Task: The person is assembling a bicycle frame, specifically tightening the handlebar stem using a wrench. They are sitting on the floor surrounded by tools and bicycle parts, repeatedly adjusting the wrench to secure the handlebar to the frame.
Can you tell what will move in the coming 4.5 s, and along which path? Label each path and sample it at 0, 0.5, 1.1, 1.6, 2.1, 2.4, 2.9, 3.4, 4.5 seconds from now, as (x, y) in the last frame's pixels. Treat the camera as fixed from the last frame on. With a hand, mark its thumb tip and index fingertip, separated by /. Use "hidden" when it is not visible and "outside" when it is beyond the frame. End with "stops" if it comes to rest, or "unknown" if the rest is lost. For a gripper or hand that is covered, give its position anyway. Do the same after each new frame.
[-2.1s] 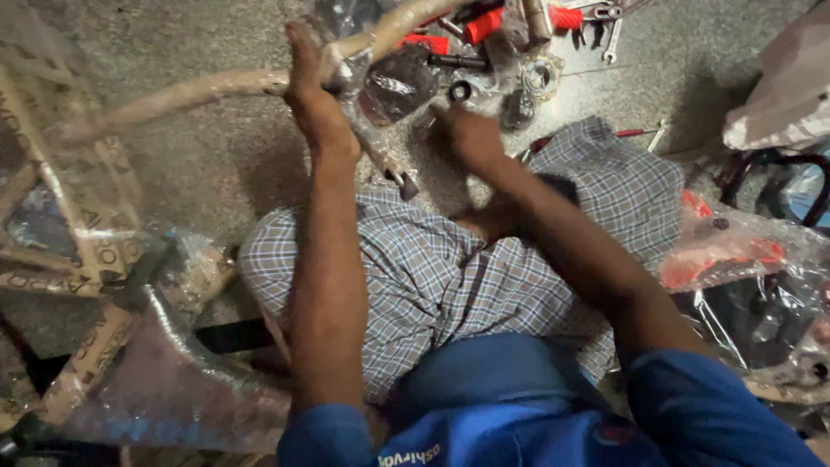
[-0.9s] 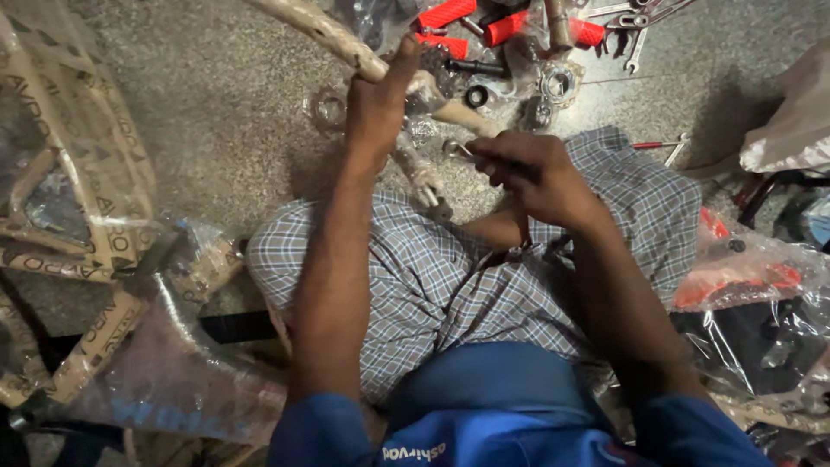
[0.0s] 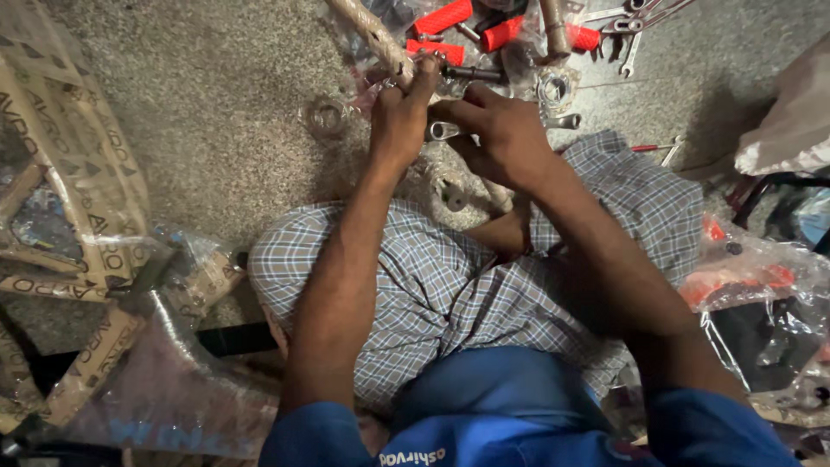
paper-wrapped handlebar with stem: (434, 104) (428, 107) (439, 113) (436, 114) (437, 114) (433, 118) (445, 111) (450, 115) (412, 97)
long steel ring wrench: (503, 127) (489, 160) (503, 146) (549, 167) (549, 148) (528, 167) (476, 195) (529, 178) (457, 208)
left hand: (429, 64)/(434, 102) (428, 70)/(431, 89) (455, 102)/(440, 127) (468, 108)/(437, 132) (471, 98)/(439, 132) (465, 102)/(441, 126) (474, 94)/(439, 121) (479, 114)/(474, 111) (414, 77)/(425, 53)
right hand: (451, 142)/(434, 116) (462, 161)/(451, 141) (461, 138)/(470, 115) (502, 160)/(497, 144) (488, 152)/(489, 137) (508, 181)/(499, 163) (464, 176)/(462, 175) (493, 163)/(497, 155) (441, 206)/(442, 196)

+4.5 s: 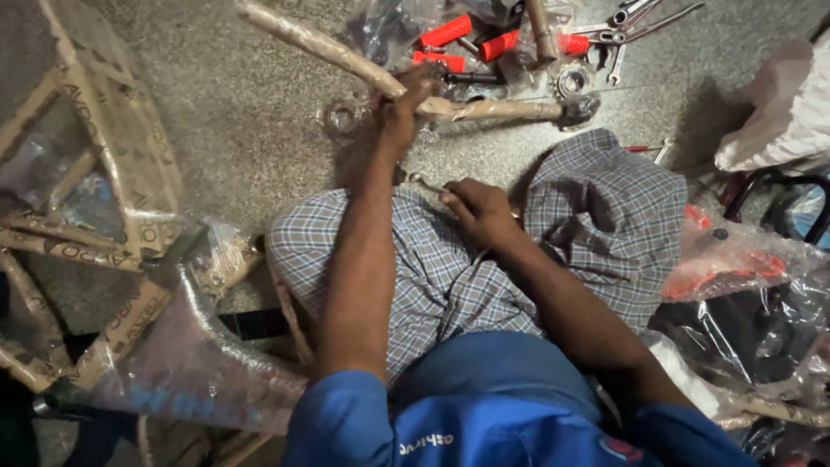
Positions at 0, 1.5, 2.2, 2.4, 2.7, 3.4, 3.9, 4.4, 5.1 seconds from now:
paper-wrapped handlebar with stem: (421, 104) (418, 60) (413, 54) (405, 51) stops
left hand: (423, 85)/(433, 67) (415, 79)/(351, 44) (435, 68)/(398, 50) (434, 66)/(398, 57) stops
right hand: (446, 199)/(447, 192) (481, 173)/(471, 140) (526, 153)/(537, 143) (495, 161)/(492, 149) (458, 191)/(461, 177) stops

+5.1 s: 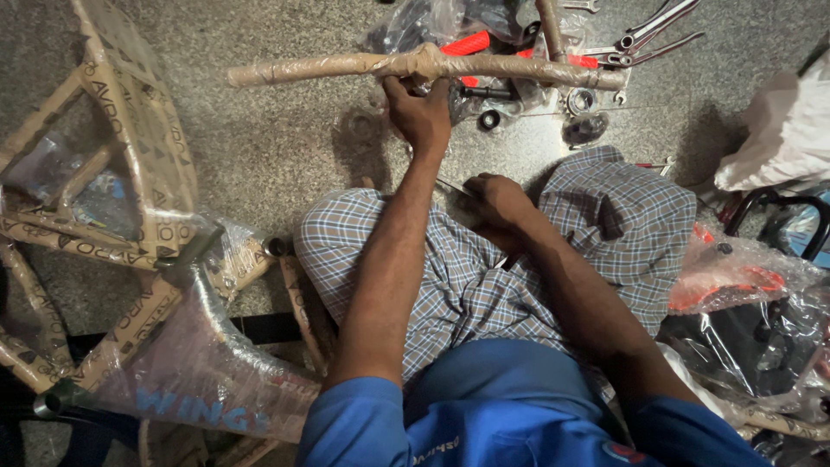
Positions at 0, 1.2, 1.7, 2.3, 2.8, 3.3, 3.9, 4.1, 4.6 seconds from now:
paper-wrapped handlebar with stem: (420, 64) (410, 44) (418, 76) (456, 126) (456, 126) (449, 131) (458, 132) stops
long steel ring wrench: (477, 200) (523, 141) (566, 149) (564, 148) (562, 152) (492, 199) (522, 177) (489, 191) (550, 152)
left hand: (443, 76)/(409, 69) (408, 44)/(421, 50) (409, 62)/(441, 64) (480, 95)/(468, 141) (482, 106)/(463, 136) (480, 100)/(458, 119) (485, 113)/(458, 139) (480, 114)/(445, 151) (481, 115)/(458, 136)
right hand: (464, 201)/(466, 190) (513, 155)/(510, 145) (550, 147)/(548, 143) (511, 159)/(515, 154) (525, 172)/(532, 159) (488, 191)/(482, 195) (495, 167)/(495, 152) (483, 177)/(482, 176) (499, 162)/(498, 154)

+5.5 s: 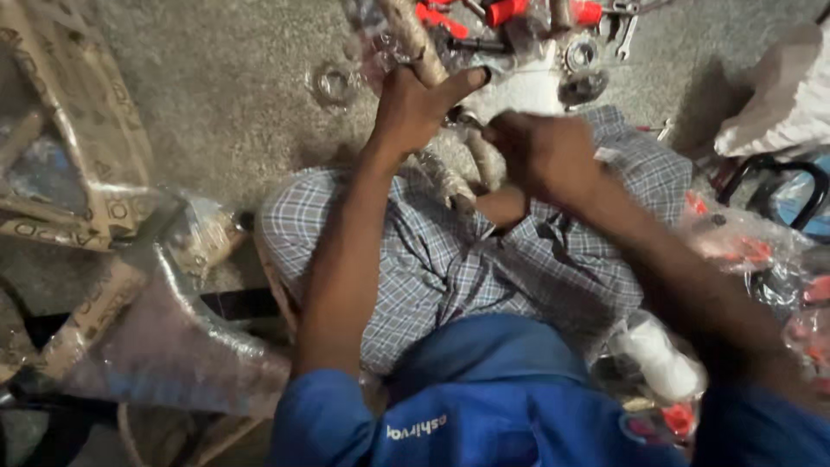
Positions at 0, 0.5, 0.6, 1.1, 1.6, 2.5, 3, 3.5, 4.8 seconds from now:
long steel ring wrench: (534, 143) (491, 163) (496, 167) (565, 135) (517, 172) (457, 159) (527, 164) stops
left hand: (474, 84)/(433, 119) (483, 82)/(446, 114) (482, 82)/(441, 118) (487, 88)/(455, 102) (473, 68)/(447, 95) (472, 64)/(453, 98) (485, 72)/(454, 100) (482, 66)/(462, 79) (485, 79)/(453, 114)
right hand: (489, 143)/(502, 138) (481, 136)/(485, 129) (478, 146)/(478, 143) (499, 141)/(511, 126) (528, 204)/(521, 177) (436, 160)/(438, 168) (495, 154)/(509, 150) (556, 195)/(548, 182) (498, 159)/(494, 137)

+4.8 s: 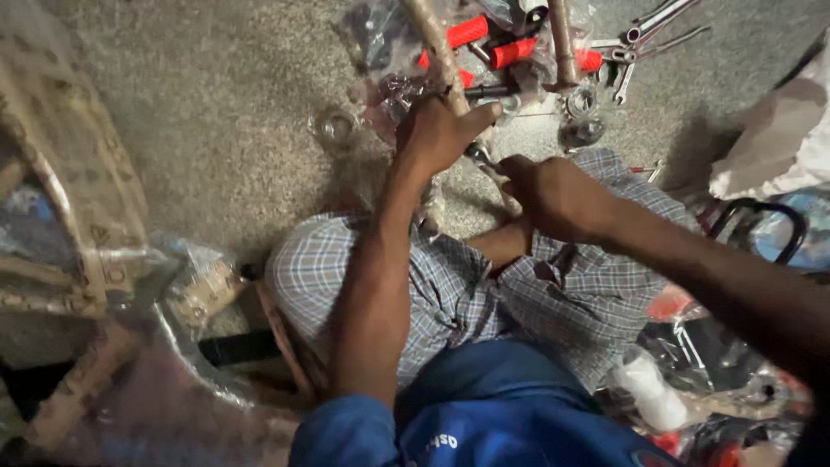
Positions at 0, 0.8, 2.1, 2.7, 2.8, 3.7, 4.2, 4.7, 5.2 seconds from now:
paper-wrapped handlebar with stem: (463, 125) (454, 120) (463, 118) (461, 121) (460, 121) (461, 118) (453, 119) (452, 111) (454, 122)
long steel ring wrench: (534, 195) (521, 189) (523, 194) (518, 199) (500, 199) (535, 190) (481, 193) (480, 214) (529, 188)
left hand: (492, 114)/(457, 144) (481, 107)/(454, 128) (492, 108)/(463, 114) (491, 110)/(459, 124) (490, 106)/(467, 110) (493, 109)/(464, 112) (482, 102)/(458, 111) (477, 100)/(448, 112) (484, 104)/(450, 127)
right hand: (505, 192)/(500, 170) (502, 189)/(501, 182) (496, 195)/(501, 184) (529, 236)/(524, 222) (493, 225)/(489, 206) (508, 175)/(511, 166) (468, 205)/(467, 194) (454, 206)/(459, 197) (531, 214)/(534, 200)

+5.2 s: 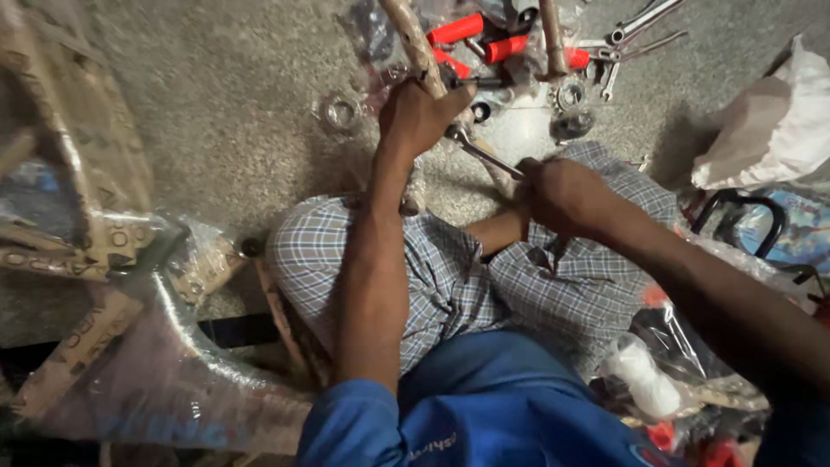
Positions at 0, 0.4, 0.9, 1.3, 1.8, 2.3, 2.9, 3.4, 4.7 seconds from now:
paper-wrapped handlebar with stem: (445, 109) (436, 102) (438, 99) (445, 106) (440, 104) (431, 97) (440, 116) (444, 126) (433, 115)
long steel ring wrench: (516, 173) (457, 173) (470, 191) (513, 167) (496, 181) (446, 162) (530, 182) (514, 199) (513, 177)
left hand: (472, 90)/(441, 115) (461, 86)/(439, 96) (458, 81)/(444, 85) (471, 90)/(443, 103) (468, 86)/(443, 107) (447, 71)/(422, 70) (468, 105)/(444, 118) (472, 113)/(449, 122) (462, 103)/(438, 114)
right hand: (518, 197)/(521, 184) (440, 174)/(437, 164) (445, 182)/(449, 174) (477, 156)/(486, 149) (510, 210)/(498, 194) (431, 159)/(435, 145) (493, 171)/(495, 168) (540, 231)/(534, 213) (525, 193)/(532, 183)

